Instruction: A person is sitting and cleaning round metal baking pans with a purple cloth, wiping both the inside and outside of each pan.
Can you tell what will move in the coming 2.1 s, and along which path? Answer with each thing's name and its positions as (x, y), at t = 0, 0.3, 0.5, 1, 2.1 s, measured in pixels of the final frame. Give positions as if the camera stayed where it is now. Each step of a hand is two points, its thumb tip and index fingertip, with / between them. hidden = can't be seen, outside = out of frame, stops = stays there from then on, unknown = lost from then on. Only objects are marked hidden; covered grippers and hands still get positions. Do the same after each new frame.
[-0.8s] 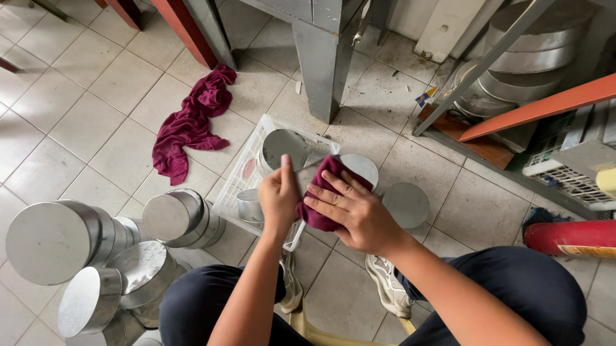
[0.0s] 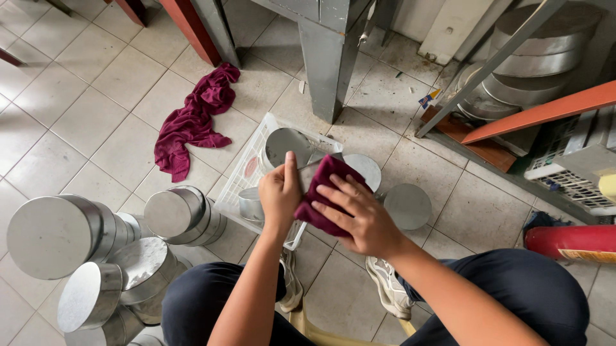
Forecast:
folded purple cloth: (329, 194) (328, 184) (334, 185) (333, 177) (333, 184)
right hand: (329, 233)/(314, 210) (334, 217)/(323, 187) (346, 211)/(334, 187) (339, 205)/(331, 176) (338, 217)/(330, 187)

